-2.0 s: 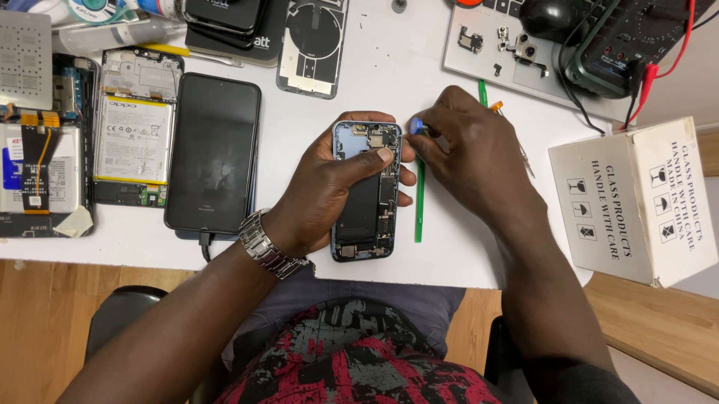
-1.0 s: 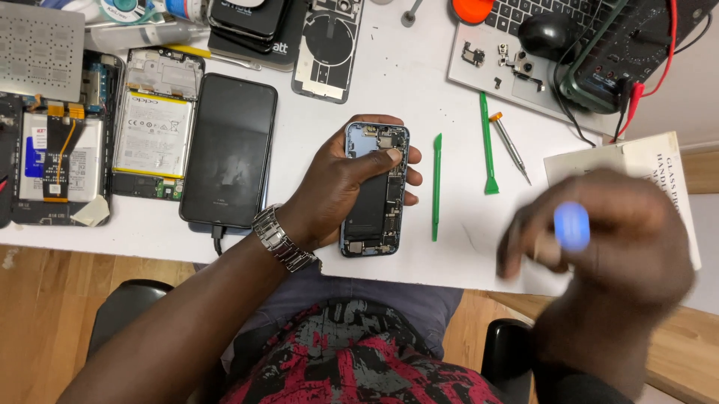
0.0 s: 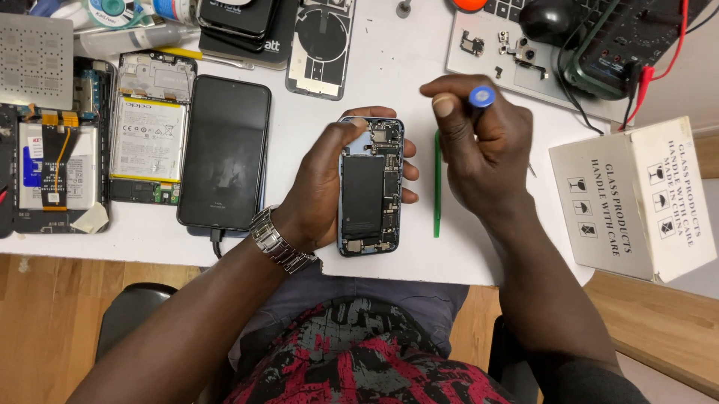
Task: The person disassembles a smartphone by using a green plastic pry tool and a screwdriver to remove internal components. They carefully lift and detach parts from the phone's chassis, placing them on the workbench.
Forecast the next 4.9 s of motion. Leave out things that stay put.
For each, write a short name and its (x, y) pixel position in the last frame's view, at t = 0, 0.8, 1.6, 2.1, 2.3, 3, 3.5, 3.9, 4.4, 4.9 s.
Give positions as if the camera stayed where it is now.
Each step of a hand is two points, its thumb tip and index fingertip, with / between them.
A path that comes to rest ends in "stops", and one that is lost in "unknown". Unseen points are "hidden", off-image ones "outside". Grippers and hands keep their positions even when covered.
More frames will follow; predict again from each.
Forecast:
opened blue smartphone chassis: (371, 186) (375, 190) (374, 188) (375, 188) (374, 187) (367, 193) (377, 201) stops
blue-capped screwdriver: (476, 107) (433, 121) (446, 137) (446, 136) (443, 140) (443, 139) (394, 171) (385, 167) (384, 167) (381, 163)
left hand: (360, 122)/(396, 117) (344, 110)/(396, 121) (353, 109)/(412, 117) (355, 111)/(411, 120) (355, 110)/(410, 118) (338, 108)/(395, 128) (336, 108)/(375, 137) (341, 112)/(377, 138) stops
right hand: (443, 97)/(427, 93) (410, 115)/(413, 98) (452, 134)/(469, 113) (433, 138)/(451, 123) (416, 135)/(437, 142) (444, 143)/(463, 127) (399, 189)/(399, 193) (392, 196)/(388, 189) (385, 193)/(384, 186) (379, 195)/(375, 189)

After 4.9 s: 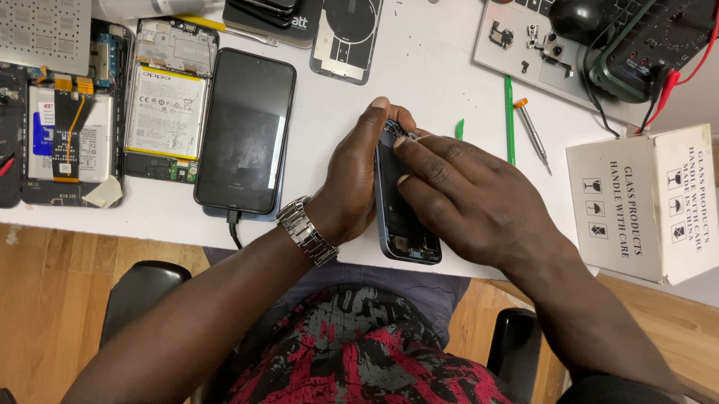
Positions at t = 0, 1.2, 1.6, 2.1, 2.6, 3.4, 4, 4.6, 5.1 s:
blue-capped screwdriver: (418, 154) (417, 168) (416, 168) (410, 164) (412, 164) (416, 158) (420, 160) (427, 184) (428, 187)
left hand: (378, 100)/(411, 130) (383, 107)/(416, 129) (383, 104)/(416, 129) (379, 102)/(415, 126) (384, 106)/(415, 127) (388, 106)/(419, 127) (389, 104)/(423, 126) (394, 110)/(429, 130) (396, 109)/(433, 130)
right hand: (414, 187)/(410, 180) (418, 179)/(410, 174) (415, 181)/(407, 176) (411, 182)/(396, 170) (422, 172)/(403, 165) (424, 172)/(403, 164) (420, 171)/(402, 159) (423, 178)/(413, 169) (439, 206)/(427, 198)

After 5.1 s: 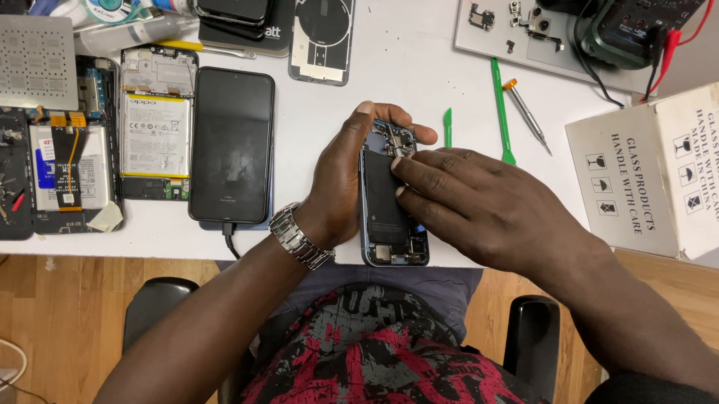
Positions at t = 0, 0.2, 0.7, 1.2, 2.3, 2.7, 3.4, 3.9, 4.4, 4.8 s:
blue-capped screwdriver: (407, 182) (412, 185) (523, 40) (494, 37) (476, 53) (478, 52) (530, 41) (527, 110) (529, 99) (529, 99)
small black and silver speaker module: (402, 138) (406, 140) (401, 139) (408, 129) (408, 133) (409, 133) (410, 131) (413, 135) stops
left hand: (367, 108)/(408, 124) (369, 109)/(415, 120) (371, 112)/(412, 110) (371, 99)/(416, 112) (372, 105)/(417, 117) (373, 105)/(417, 117) (374, 105)/(415, 117) (387, 111)/(419, 119) (402, 135)/(418, 123) (411, 134)/(419, 122)
right hand: (420, 201)/(406, 194) (430, 206)/(415, 193) (509, 46)/(526, 36) (490, 41)/(495, 28) (476, 53)/(478, 46) (478, 50)/(481, 41) (518, 67)/(523, 58) (532, 126)/(526, 107) (504, 124)/(515, 131) (501, 129)/(516, 137)

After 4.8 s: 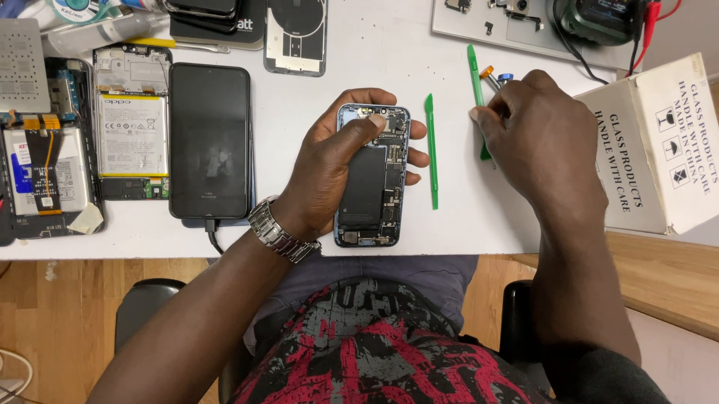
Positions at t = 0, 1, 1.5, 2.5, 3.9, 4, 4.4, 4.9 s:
green pry tool with wide flat head: (479, 99) (487, 77) (451, 44) (422, 49) (459, 50) (444, 58) (430, 118) (488, 110)
small black and silver speaker module: (390, 121) (383, 124) (371, 119) (378, 112) (372, 114) (369, 116) (365, 119) (421, 114)
left hand: (383, 118)/(392, 107) (400, 139)/(395, 109) (398, 137)/(393, 109) (405, 138)/(400, 112) stops
right hand: (482, 112)/(498, 120) (492, 97)/(494, 84) (451, 35)/outside (408, 52)/(407, 74) (455, 33)/(441, 61) (429, 74)/(420, 82) (402, 127)/(400, 112) (455, 119)/(456, 117)

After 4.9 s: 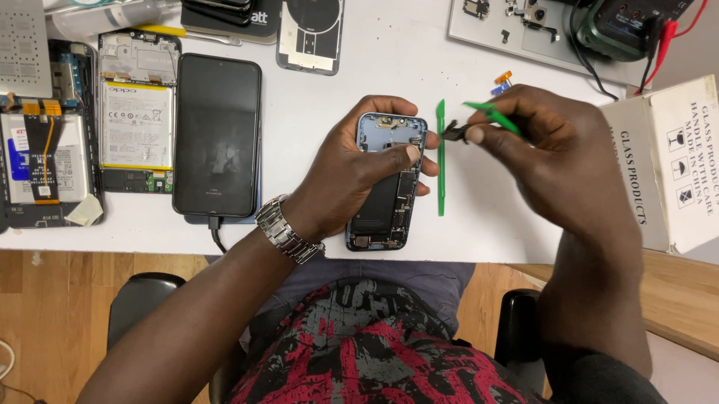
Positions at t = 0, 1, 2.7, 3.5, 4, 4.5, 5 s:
opened blue smartphone chassis: (385, 182) (382, 185) (356, 172) (372, 183) stops
green pry tool with wide flat head: (508, 123) (502, 135) (460, 126) stops
small black and silver speaker module: (456, 132) (462, 161) stops
left hand: (418, 150)/(413, 120) (406, 149)/(406, 117) (378, 134)/(369, 102) (396, 143)/(391, 115) stops
right hand: (471, 130)/(472, 128) (491, 141)/(493, 133) unknown

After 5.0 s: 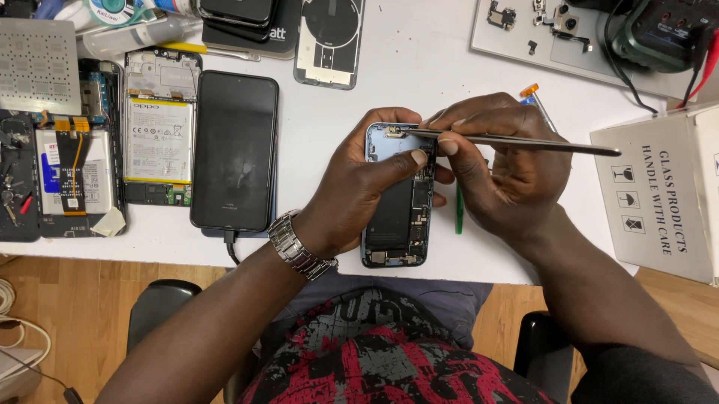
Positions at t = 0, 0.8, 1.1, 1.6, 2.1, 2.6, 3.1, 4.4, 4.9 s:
opened blue smartphone chassis: (399, 194) (398, 196) (397, 195) (397, 195) (397, 197) (407, 204) (408, 206) (402, 203) (402, 196)
metal tweezers: (511, 141) (559, 57) (535, 65) (526, 68) (528, 67) (469, 117) (639, 44) (531, 46) (521, 79)
small black and silver speaker module: (501, 16) (501, 16) (501, 16) (501, 16) (501, 16) (501, 16) (501, 16) (497, 34) (486, 61)
left hand: (425, 155)/(421, 126) (420, 148)/(416, 127) (393, 124)/(412, 124) (394, 124)/(412, 125) (376, 115)/(415, 125) (383, 125)/(436, 130) (390, 134)/(435, 130) (379, 130)/(441, 118) (380, 123)/(438, 119)
right hand: (446, 136)/(463, 127) (494, 63)/(508, 67) (479, 74)/(492, 80) (475, 76)/(488, 83) (499, 85)/(491, 98) (438, 134)/(445, 137) (604, 10)/(603, 65) (510, 50)/(502, 45) (498, 78)/(503, 67)

